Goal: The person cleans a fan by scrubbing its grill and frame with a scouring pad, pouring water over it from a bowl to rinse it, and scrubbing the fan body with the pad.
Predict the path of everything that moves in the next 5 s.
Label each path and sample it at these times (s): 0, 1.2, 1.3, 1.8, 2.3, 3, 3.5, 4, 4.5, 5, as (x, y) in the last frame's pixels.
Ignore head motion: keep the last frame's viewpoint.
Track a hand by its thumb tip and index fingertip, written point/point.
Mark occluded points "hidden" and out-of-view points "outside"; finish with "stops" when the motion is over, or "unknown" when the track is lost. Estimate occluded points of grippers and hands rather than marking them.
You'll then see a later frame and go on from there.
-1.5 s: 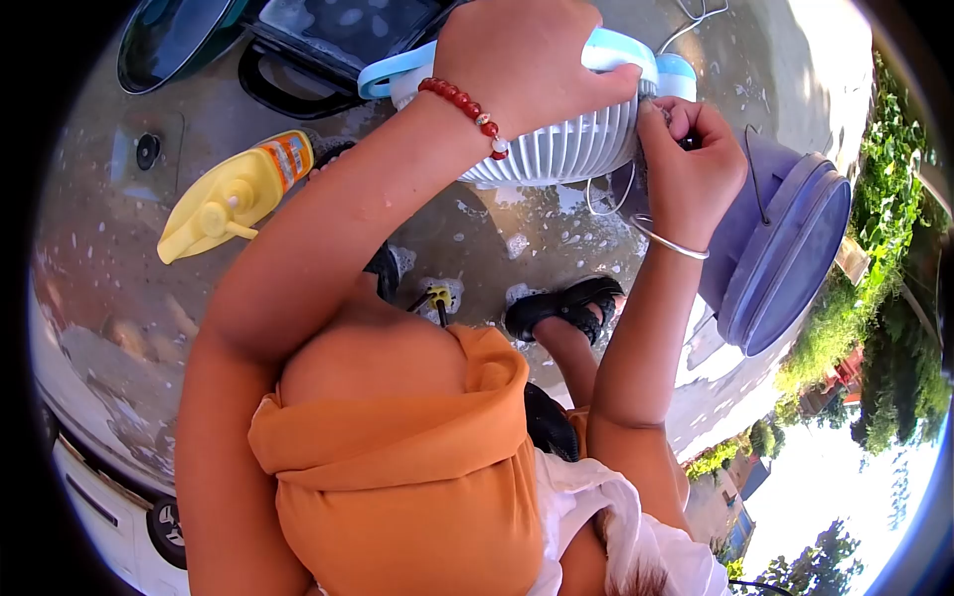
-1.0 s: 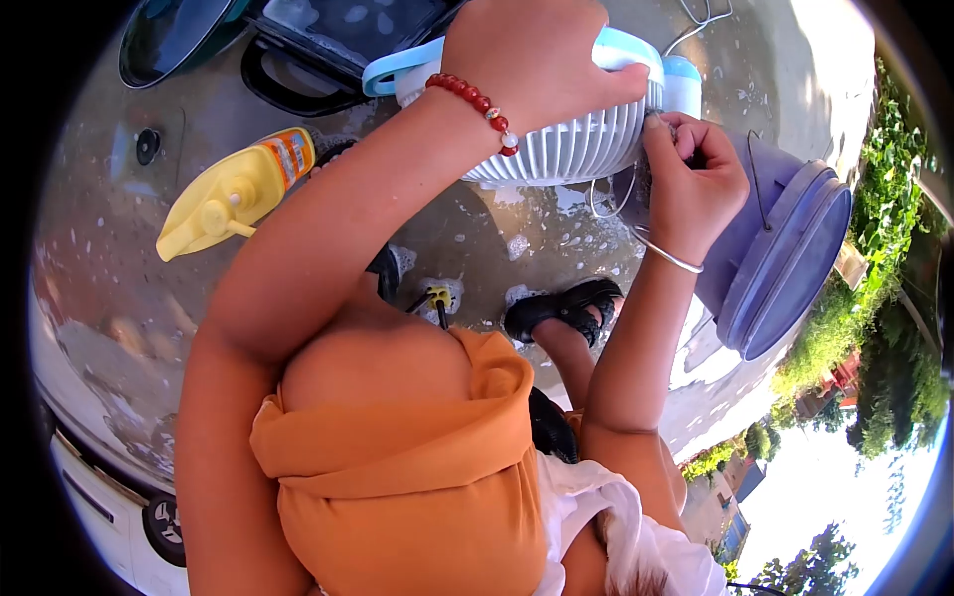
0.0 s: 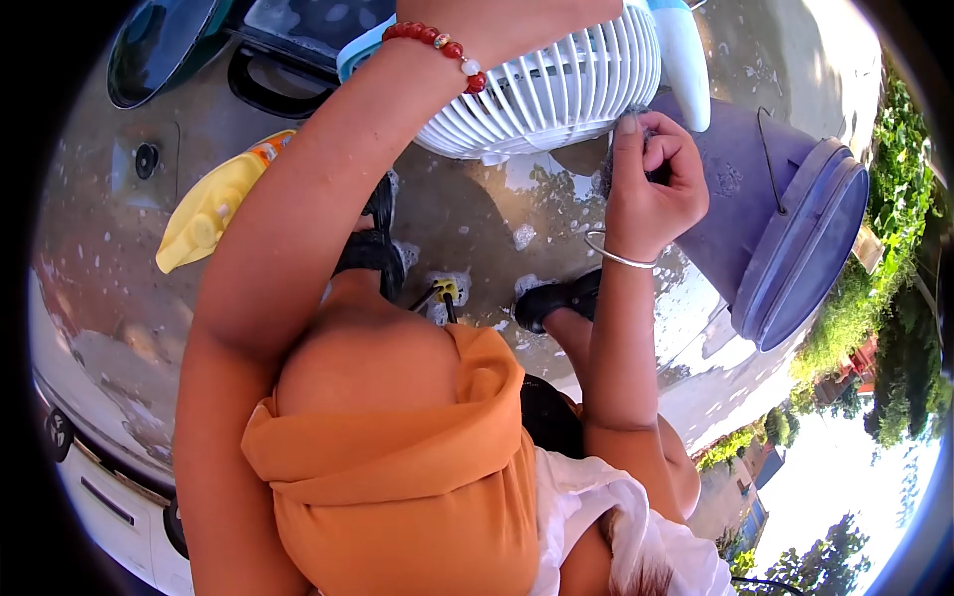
white and blue electric fan: (534, 72) (537, 80) (536, 72) (536, 71) (539, 82) (547, 95) (550, 98) (546, 98) (548, 96) (549, 103)
steel wool scouring pad: (644, 146) (674, 118) (677, 113) (653, 137) (664, 121) (672, 95) (663, 97) (663, 103) (662, 123) (657, 138)
left hand: outside outside outside outside (611, 8)/outside (628, 53)/(578, 13) (623, 54)/(577, 31) (621, 66)/(579, 22) (620, 51)/(580, 14) (628, 70)/(599, 31)
right hand: (626, 118)/(640, 155) (650, 97)/(663, 128) (650, 86)/(667, 123) (639, 110)/(658, 145) (657, 70)/(687, 98) (663, 84)/(683, 98) (656, 85)/(681, 108) (665, 78)/(685, 108) (662, 103)/(683, 130) (661, 116)/(680, 135)

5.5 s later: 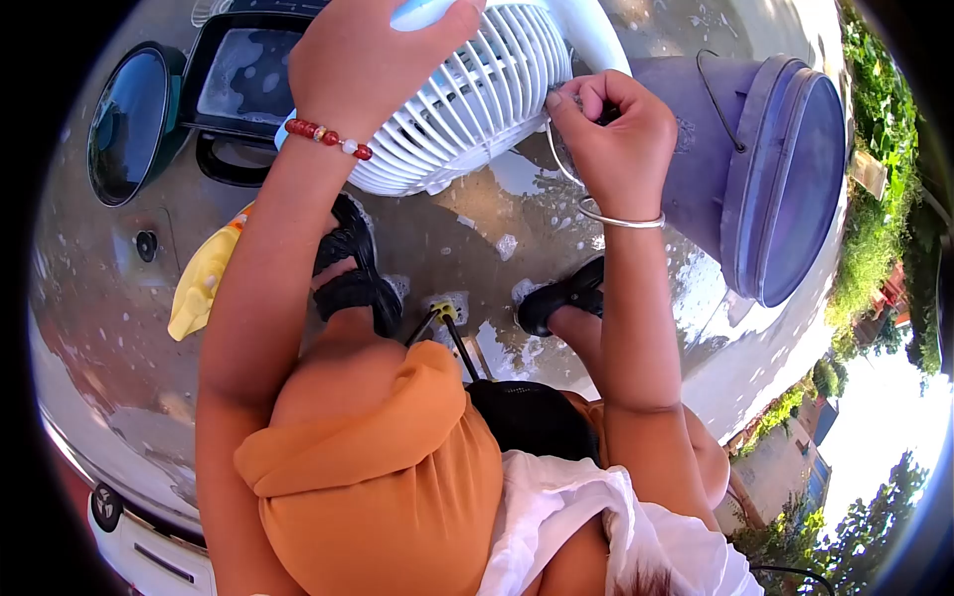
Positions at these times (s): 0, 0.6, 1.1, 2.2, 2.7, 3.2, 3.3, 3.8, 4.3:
steel wool scouring pad: (581, 104) (579, 99) (582, 97) (583, 84) (570, 41) (588, 79) (583, 53) (579, 63) (608, 100)
left hand: (477, 12)/outside (481, 31)/(439, 6) (496, 50)/(451, 25) (477, 17)/(423, 0) (489, 35)/(438, 13) (489, 35)/(437, 16) (500, 49)/(445, 25) (467, 11)/outside (476, 20)/(417, 7)
right hand: (557, 101)/(592, 126) (571, 88)/(594, 123) (569, 75)/(612, 98) (564, 70)/(579, 96) (552, 30)/(584, 53) (577, 73)/(601, 89) (567, 44)/(602, 65) (576, 63)/(584, 69) (601, 79)/(620, 108)

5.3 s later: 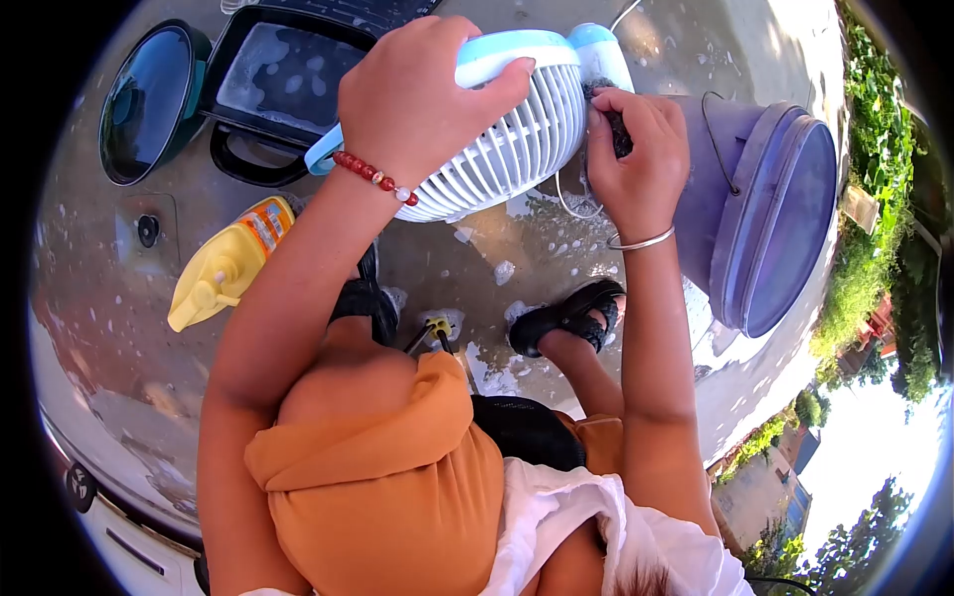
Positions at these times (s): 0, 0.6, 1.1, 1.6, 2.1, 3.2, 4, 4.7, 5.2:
white and blue electric fan: (474, 127) (472, 139) (481, 148) (481, 154) (473, 157) (482, 164) stops
steel wool scouring pad: (613, 125) (618, 109) (614, 87) (635, 92) (593, 109) (572, 129) (609, 110) (621, 173) (639, 175)
left hand: (520, 71)/(468, 51) (526, 90)/(482, 67) (534, 113)/(490, 88) (499, 90)/(491, 92) (477, 95)/(487, 81) (482, 101)/(486, 89) (541, 148)/(514, 111) (542, 149)/(507, 109) (544, 137)/(504, 104)
right hand: (596, 111)/(600, 101) (597, 96)/(601, 87) (594, 70)/(596, 60) (608, 75)/(614, 64) (568, 89)/(575, 83) (566, 121)/(568, 100) (598, 103)/(613, 79) (606, 150)/(629, 119) (636, 124)/(607, 124)

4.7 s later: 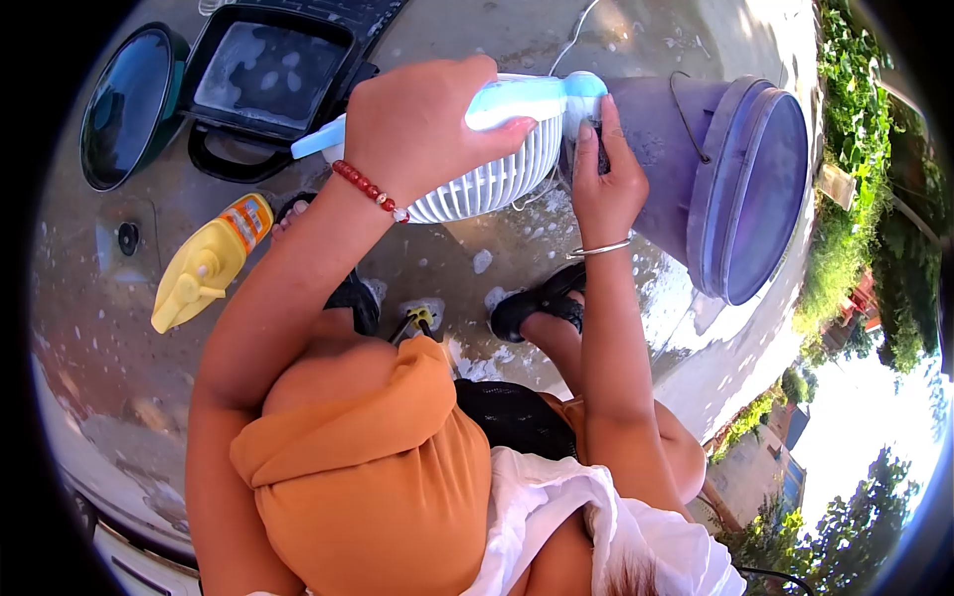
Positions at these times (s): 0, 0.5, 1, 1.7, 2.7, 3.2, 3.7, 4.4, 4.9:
white and blue electric fan: (455, 146) (458, 144) (459, 134) (489, 128) (475, 118) (459, 123) (441, 121) (451, 113) (440, 121)
steel wool scouring pad: (593, 149) (611, 154) (587, 70) (532, 201) stops
clear pink water scoop bowl: hidden hidden hidden (746, 237) (799, 199) (815, 187) (756, 117) (847, 162) (751, 235)
left hand: (515, 127)/(480, 91) (517, 115)/(477, 86) (521, 96)/(472, 70) (520, 96)/(471, 71) (519, 90)/(485, 61) (566, 146)/(587, 103) (551, 137)/(553, 104) (506, 48)/(495, 40) (485, 38)/(459, 41)
right hand: (577, 128)/(599, 98) (606, 105)/(578, 106) (569, 56)/(601, 46) (778, 198)/(789, 183) (697, 167)/(699, 172) (829, 242)/(821, 257) (812, 175)/(812, 193) (858, 220)/(861, 219) (719, 172)/(722, 173)

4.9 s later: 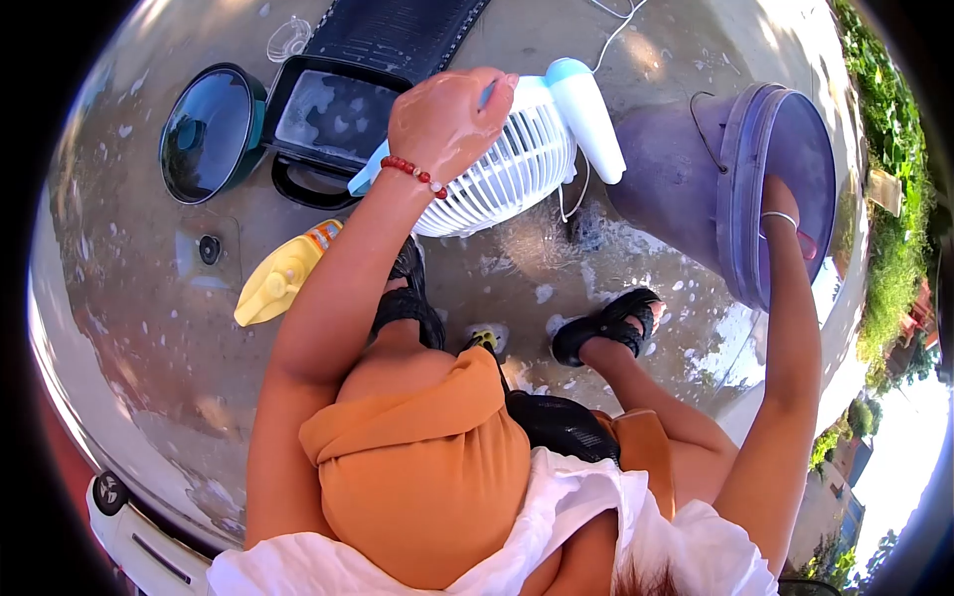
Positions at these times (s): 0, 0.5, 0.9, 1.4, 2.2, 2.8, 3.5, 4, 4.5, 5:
white and blue electric fan: (489, 156) (492, 144) (497, 149) (504, 152) (481, 174) (484, 166) (501, 166) (493, 159) (500, 171) (526, 164)
clear pink water scoop bowl: (793, 246) (853, 173) (759, 95) (720, 105) (785, 154) (802, 170) (677, 85) (672, 81) (822, 158) (768, 222)
left hand: (515, 85)/(497, 88) (537, 74)/(549, 56) (545, 83)/(553, 78) (561, 90)/(541, 75) (491, 149)/(477, 107) (471, 116)/(554, 86) (542, 159)/(557, 145) (543, 217)/(575, 190) (514, 241)/(557, 235) (517, 211)/(569, 179)
right hand: (756, 186)/(760, 187) (862, 227)/(856, 220) (832, 183)/(833, 161) (814, 187)/(831, 168) (734, 189)/(737, 192) (823, 227)/(821, 229) (794, 197)/(800, 197) (766, 183)/(777, 178) (841, 231)/(836, 227) (814, 214)/(823, 204)

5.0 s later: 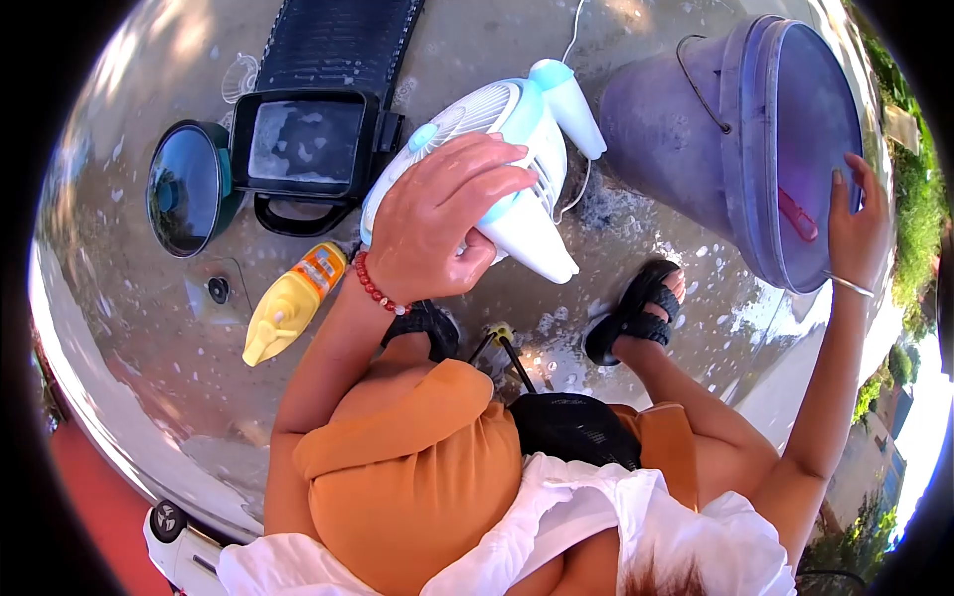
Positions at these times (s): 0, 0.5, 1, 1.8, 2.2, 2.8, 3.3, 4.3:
white and blue electric fan: (477, 167) (478, 161) (455, 172) (442, 175) (444, 167) (449, 167) (471, 148) (473, 150)
steel wool scouring pad: (593, 212) (610, 204) (639, 191) (555, 141) (514, 154) (574, 165) (561, 191) (493, 206)
left hand: (480, 221)/(527, 176) (468, 179)/(466, 112) (475, 176)/(463, 113) (506, 190)/(480, 138) (515, 182)/(484, 130) (492, 201)/(474, 145) (544, 201)/(526, 115) (543, 193)/(504, 114)
right hand: (842, 172)/(851, 158) (580, 198)/(583, 173) (628, 190)/(638, 160) (547, 108)/(542, 115) (520, 135)/(507, 114) (546, 155)/(563, 109) (557, 152)/(552, 123) (511, 185)/(492, 168)

